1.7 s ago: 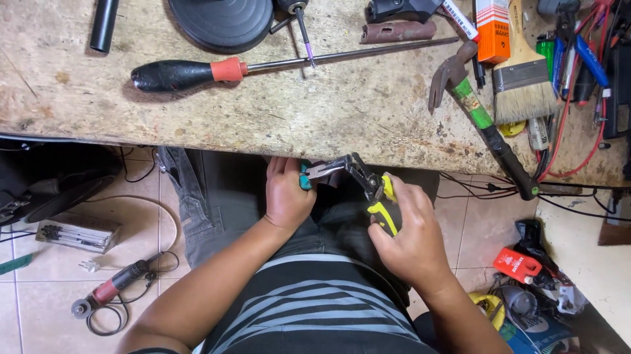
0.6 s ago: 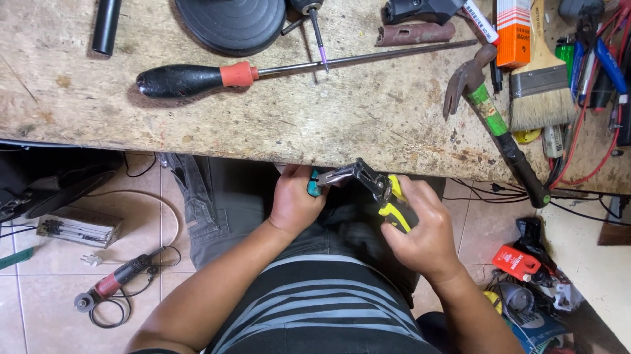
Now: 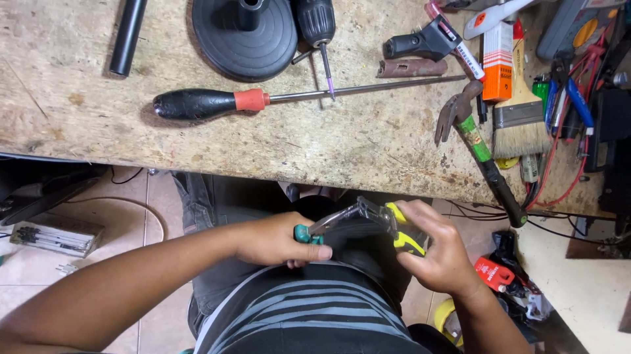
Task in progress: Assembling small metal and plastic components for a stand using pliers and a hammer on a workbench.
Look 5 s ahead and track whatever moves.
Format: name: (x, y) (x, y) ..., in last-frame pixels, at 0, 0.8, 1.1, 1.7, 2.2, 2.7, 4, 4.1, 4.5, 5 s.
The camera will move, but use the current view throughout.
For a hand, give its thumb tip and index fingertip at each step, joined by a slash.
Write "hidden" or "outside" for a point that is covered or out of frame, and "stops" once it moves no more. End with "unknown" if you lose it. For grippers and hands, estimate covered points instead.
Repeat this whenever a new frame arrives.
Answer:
teal-handled long-nose pliers: (308, 233) (309, 191) (308, 193) (307, 193) (309, 195) (305, 211) (304, 190) stops
yellow-handled wire strippers: (396, 225) (385, 221) (380, 223) (376, 223) (384, 212) (396, 208) (386, 216) (384, 216) (382, 220) (381, 220)
small dark tube piece: (348, 211) (339, 185) (341, 190) (337, 189) (337, 187) (343, 189) (338, 173) (337, 174) (342, 184) (339, 186)
left hand: (329, 256)/(307, 257) (309, 189)/(299, 164) (310, 190)/(296, 169) (310, 197)/(302, 180) (322, 194)/(319, 177) (316, 253)/(306, 233) (310, 195)/(303, 176) (313, 196)/(303, 175) (315, 192)/(303, 165) (311, 193)/(305, 171)
right hand: (403, 250)/(394, 206) (376, 240)/(396, 199) (370, 244)/(392, 203) (374, 245)/(389, 205) (383, 234)/(393, 192) (400, 234)/(396, 189) (375, 238)/(399, 196) (376, 237)/(397, 196) (375, 240)/(394, 199) (372, 240)/(392, 201)

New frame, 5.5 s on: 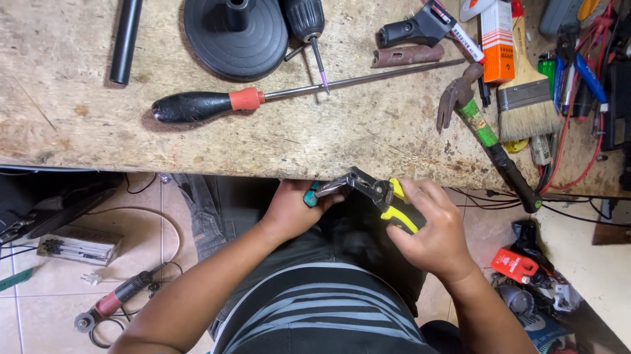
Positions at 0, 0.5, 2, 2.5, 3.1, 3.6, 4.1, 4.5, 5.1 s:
yellow-handled wire strippers: (389, 201) (396, 196) (408, 189) (387, 216) (384, 216) (381, 218) (381, 218) (385, 210) (393, 193)
left hand: (342, 193)/(326, 187) (321, 248)/(310, 230) (333, 231)/(316, 220) (317, 190)/(305, 164) (316, 190)/(302, 163) (315, 191)/(301, 162) (315, 191)/(306, 170) (334, 186)/(325, 177) (324, 251)/(315, 234)
right hand: (394, 222)/(398, 180) (404, 221)/(399, 175) (420, 217)/(411, 165) (376, 236)/(398, 194) (376, 238)/(398, 194) (375, 240)/(398, 196) (374, 241)/(397, 199) (383, 233)/(398, 190) (403, 215)/(396, 170)

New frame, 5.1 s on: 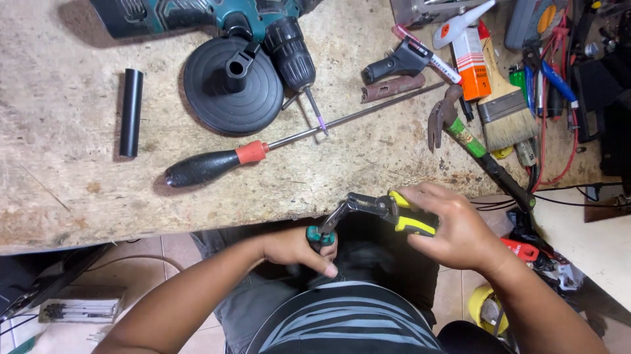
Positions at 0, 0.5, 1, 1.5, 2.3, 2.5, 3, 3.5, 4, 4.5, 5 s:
teal-handled long-nose pliers: (319, 234) (326, 223) (326, 219) (325, 219) (325, 237) (328, 232) (327, 227) (327, 221) (325, 220) (326, 229) (325, 229)
yellow-handled wire strippers: (397, 213) (409, 225) (406, 235) (401, 230) (405, 220) (417, 222) (427, 230) (409, 231) (400, 232) (404, 222) (406, 221)
small dark tube piece: (343, 208) (358, 201) (358, 204) (353, 208) (351, 207) (353, 195) (356, 194) (359, 201) (356, 204) (349, 207) (352, 207)
left hand: (339, 278)/(327, 262) (346, 225)/(326, 211) (326, 221)/(312, 203) (324, 216)/(318, 196) (328, 276)/(325, 262) (349, 254)/(339, 258) (346, 228)/(327, 227) (332, 223)/(316, 202) (324, 223)/(313, 200) (348, 258)/(333, 249) (353, 229)/(333, 235)
right hand: (410, 233)/(397, 191) (414, 255)/(417, 205) (404, 257)/(410, 213) (398, 253)/(407, 211) (415, 247)/(404, 203) (427, 255)/(420, 205) (424, 257)/(428, 213) (402, 255)/(407, 214) (395, 256)/(405, 214) (413, 249)/(410, 205) (413, 252)/(410, 208)

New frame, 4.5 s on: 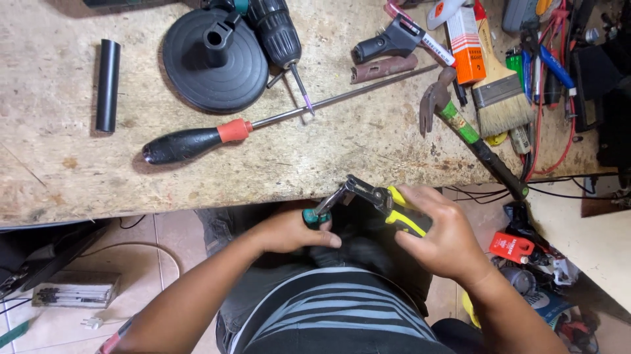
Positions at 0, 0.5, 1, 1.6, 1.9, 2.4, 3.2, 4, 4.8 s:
teal-handled long-nose pliers: (315, 215) (315, 216) (323, 213) (320, 205) (320, 207) (321, 207) (319, 205) (305, 237) (362, 263)
yellow-handled wire strippers: (394, 208) (396, 208) (409, 195) (412, 221) (403, 221) (400, 221) (396, 222) (395, 220) (455, 249)
small dark tube piece: (339, 193) (342, 194) (348, 175) (355, 183) (357, 188) (356, 191) (353, 193) (337, 207) (409, 233)
left hand: (337, 244)/(323, 236) (343, 215)/(322, 221) (348, 223)/(331, 240) (318, 211)/(304, 187) (316, 209)/(302, 187) (315, 210)/(303, 185) (316, 208)/(304, 193) (334, 266)/(316, 253) (380, 311)/(357, 288)
right hand: (402, 236)/(400, 192) (403, 239)/(401, 195) (426, 225)/(418, 177) (407, 250)/(414, 206) (394, 244)/(404, 204) (393, 244)/(403, 203) (393, 244)/(399, 201) (403, 248)/(397, 198) (450, 268)/(450, 228)

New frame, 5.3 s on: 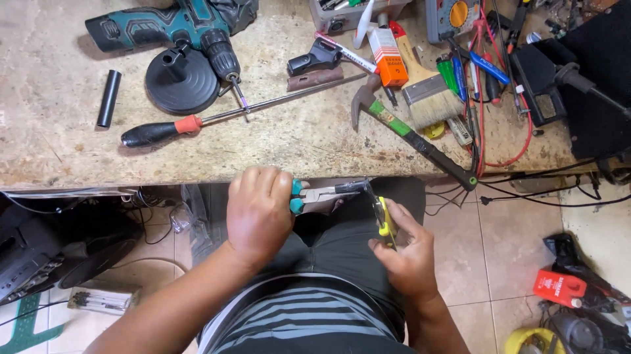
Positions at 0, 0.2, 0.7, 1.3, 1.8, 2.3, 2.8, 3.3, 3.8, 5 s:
teal-handled long-nose pliers: (299, 197) (298, 201) (297, 198) (275, 185) (272, 187) (271, 179) (277, 199) (281, 219) (281, 196) (270, 178)
yellow-handled wire strippers: (383, 218) (383, 218) (379, 208) (354, 211) (347, 212) (346, 211) (363, 219) (357, 221) (361, 217) (341, 212)
small dark tube piece: (350, 187) (348, 188) (349, 172) (325, 171) (320, 175) (320, 171) (325, 186) (329, 193) (329, 178) (319, 171)
left hand: (282, 181)/(282, 189) (301, 210)/(287, 204) (309, 216)/(295, 201) (251, 179)/(257, 177) (247, 179)/(254, 179) (244, 167)/(251, 167) (294, 207)/(276, 199) (295, 248)/(288, 231) (274, 202)/(273, 184) (248, 168)/(256, 166)
right hand: (372, 240)/(384, 201) (373, 241)/(380, 203) (370, 232)/(373, 188) (347, 230)/(350, 203) (338, 230)/(340, 202) (336, 231)/(334, 205) (354, 238)/(357, 201) (349, 242)/(353, 203) (350, 241)/(353, 204) (329, 231)/(328, 205)

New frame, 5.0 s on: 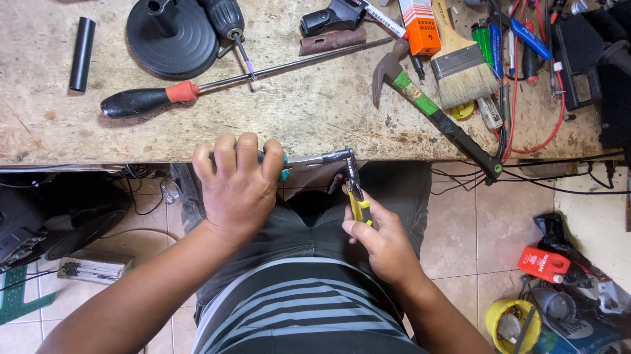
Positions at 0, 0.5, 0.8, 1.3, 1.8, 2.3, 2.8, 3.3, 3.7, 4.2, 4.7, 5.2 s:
teal-handled long-nose pliers: (284, 164) (280, 157) (277, 161) (237, 270) (244, 252) (266, 199) (264, 228) (199, 242) (254, 168) (304, 115) stops
yellow-handled wire strippers: (357, 200) (354, 203) (360, 203) (362, 242) (356, 228) (351, 216) (355, 230) (564, 202) (420, 190) (387, 197) (397, 203) (453, 56)
small dark tube piece: (337, 155) (335, 156) (336, 156) (310, 227) (301, 204) (323, 188) (319, 212) (237, 210) (310, 141) (357, 98) stops
green and black claw hammer: (426, 106) (426, 106) (426, 106) (426, 106) (426, 106) (426, 106) (426, 106) (450, 106) (469, 109) stops
tiny dark cylindrical bit: hidden hidden hidden hidden hidden hidden hidden hidden hidden (385, 149) (323, 131) (290, 145)
left hand: (259, 152)/(268, 150) (264, 141)/(267, 146) (257, 139)/(260, 149) (253, 308)/(232, 298) (273, 259)/(264, 260) (256, 201)/(256, 195) (268, 244)/(273, 242) (236, 258)/(210, 271) (283, 185)/(245, 178) (368, 154)/(371, 122) (317, 130)/(331, 126) (282, 136)/(297, 144)
right hand: (345, 221)/(342, 191) (343, 231)/(331, 208) (349, 231)/(344, 199) (359, 263)/(357, 220) unknown

